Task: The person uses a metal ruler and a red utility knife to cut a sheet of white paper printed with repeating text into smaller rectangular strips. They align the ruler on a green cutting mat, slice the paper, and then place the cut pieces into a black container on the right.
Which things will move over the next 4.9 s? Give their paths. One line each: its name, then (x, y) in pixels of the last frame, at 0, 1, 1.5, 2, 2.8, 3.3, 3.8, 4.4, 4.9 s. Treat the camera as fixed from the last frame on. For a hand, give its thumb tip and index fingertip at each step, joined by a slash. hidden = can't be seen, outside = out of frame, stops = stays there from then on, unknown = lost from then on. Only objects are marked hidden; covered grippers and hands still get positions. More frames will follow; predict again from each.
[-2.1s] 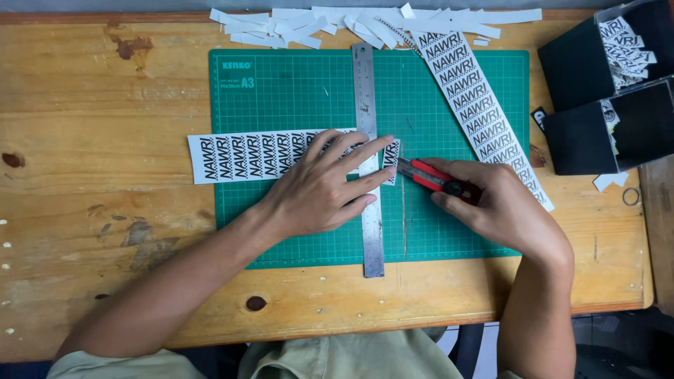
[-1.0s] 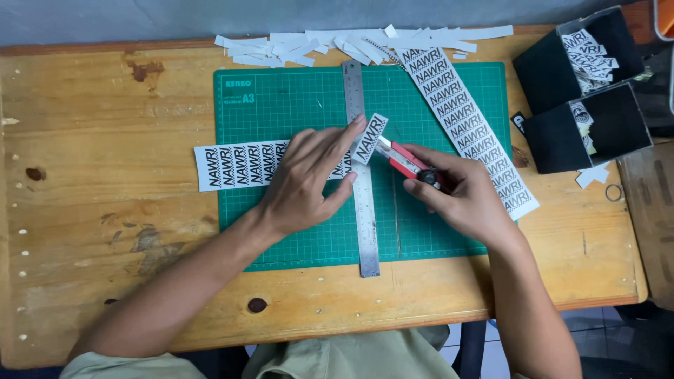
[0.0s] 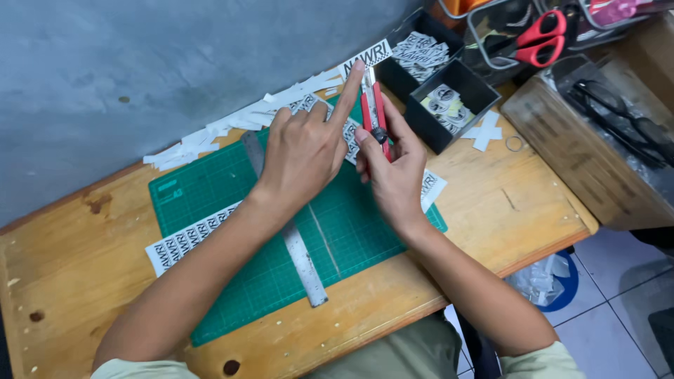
red utility knife: (375, 116) (382, 110) (319, 157) (313, 162) (294, 167) (299, 170) (303, 168) stops
small cut NAWRI label: (365, 60) (412, 45) hidden hidden hidden hidden hidden hidden hidden
left hand: (328, 126)/(361, 68) (317, 118)/(335, 58) (298, 239)/(269, 191) (288, 248)/(265, 202) (288, 250)/(261, 208) (282, 245)/(260, 203) stops
right hand: (358, 128)/(378, 88) (368, 131)/(385, 89) (317, 181)/(313, 136) (314, 183)/(303, 143) (293, 204)/(291, 148) (294, 193)/(290, 148) (299, 188)/(295, 148) stops

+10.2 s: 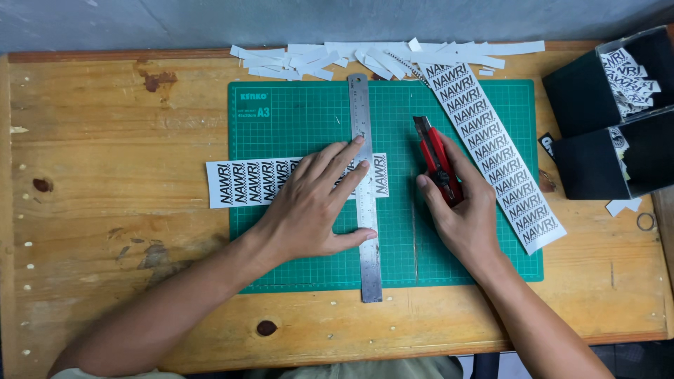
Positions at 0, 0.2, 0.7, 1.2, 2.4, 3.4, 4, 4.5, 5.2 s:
red utility knife: (436, 159) (437, 159) (436, 159) (436, 159) (435, 159) (386, 171) (384, 212) (419, 225) (428, 182)
left hand: (375, 232)/(366, 168) (375, 233)/(366, 170) (376, 229)/(368, 180) (374, 227)/(368, 187) (375, 228)/(367, 183) (373, 237)/(362, 195) (368, 239)/(361, 192) (370, 244)/(362, 191) (376, 232)/(372, 177)
right hand: (420, 174)/(438, 131) (421, 174)/(439, 131) (422, 174)/(438, 131) (421, 175)/(438, 132) (423, 175)/(441, 134) (387, 198)/(391, 155) (394, 251)/(386, 201) (418, 249)/(415, 200) (427, 195)/(424, 170)

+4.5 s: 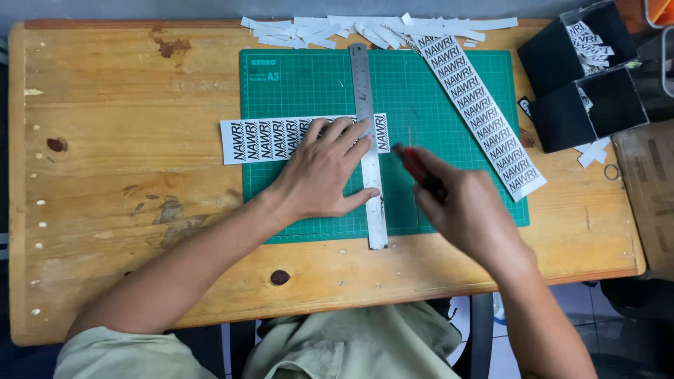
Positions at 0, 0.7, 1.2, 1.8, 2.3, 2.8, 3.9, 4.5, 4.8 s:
red utility knife: (420, 172) (426, 135) (427, 138) (424, 141) (428, 138) (431, 126) (571, 94) (530, 86) (482, 96)
small cut NAWRI label: (382, 133) (382, 133) (382, 133) (384, 131) (387, 128) (393, 105) (635, 34) (629, 18) hidden
left hand: (377, 192)/(369, 143) (382, 180)/(377, 129) (381, 178)/(379, 131) (384, 180)/(386, 132) (385, 179)/(390, 130) (380, 154)/(402, 107) (537, 58)/(627, 37) (412, 85)/(442, 59) (351, 142)/(366, 97)
right hand: (420, 192)/(416, 151) (426, 146)/(422, 126) (425, 144)/(418, 127) (421, 147)/(415, 129) (428, 143)/(421, 127) (427, 137)/(426, 117) (595, 84)/(587, 73) (537, 88)/(530, 69) (479, 108)/(485, 79)

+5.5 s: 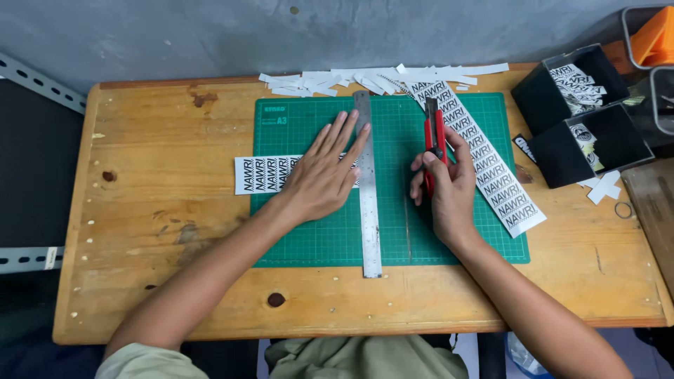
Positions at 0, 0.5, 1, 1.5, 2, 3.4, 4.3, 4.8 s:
red utility knife: (435, 142) (429, 142) (415, 150) (414, 149) (423, 147) (420, 151) (437, 143) (436, 143)
metal ruler: (366, 184) (366, 184) (366, 184) (366, 184) (383, 183) (377, 180) stops
printed NAWRI paper strip: (286, 174) (286, 174) (305, 179) (313, 181) (315, 169) stops
left hand: (357, 168)/(370, 129) (373, 162)/(375, 118) (333, 174)/(328, 146) (342, 172)/(337, 154) (388, 194)/(396, 149) (391, 212)/(383, 144) stops
right hand: (428, 154)/(440, 126) (420, 156)/(435, 127) (403, 168)/(419, 133) (402, 168)/(418, 133) (412, 166)/(428, 132) (410, 169)/(424, 135) (427, 159)/(442, 127) (425, 161)/(441, 129)

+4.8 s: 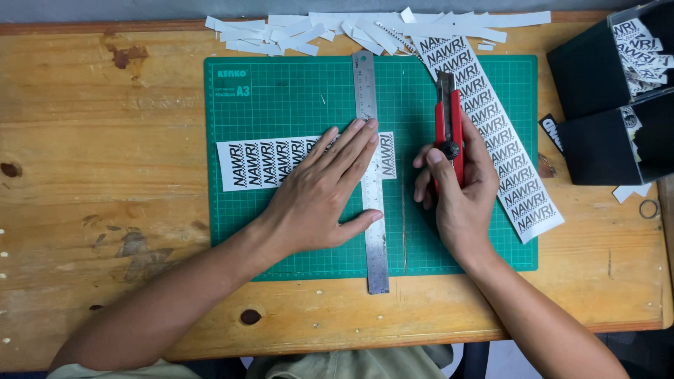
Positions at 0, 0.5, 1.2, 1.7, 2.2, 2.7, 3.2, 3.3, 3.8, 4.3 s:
left hand: (384, 214)/(381, 137) (384, 214)/(378, 143) (384, 214)/(378, 143) (384, 213)/(378, 146) (384, 212)/(377, 149) (382, 211)/(372, 162) (380, 212)/(373, 169) (379, 212)/(373, 172) (378, 210)/(370, 174) (378, 209)/(373, 170)

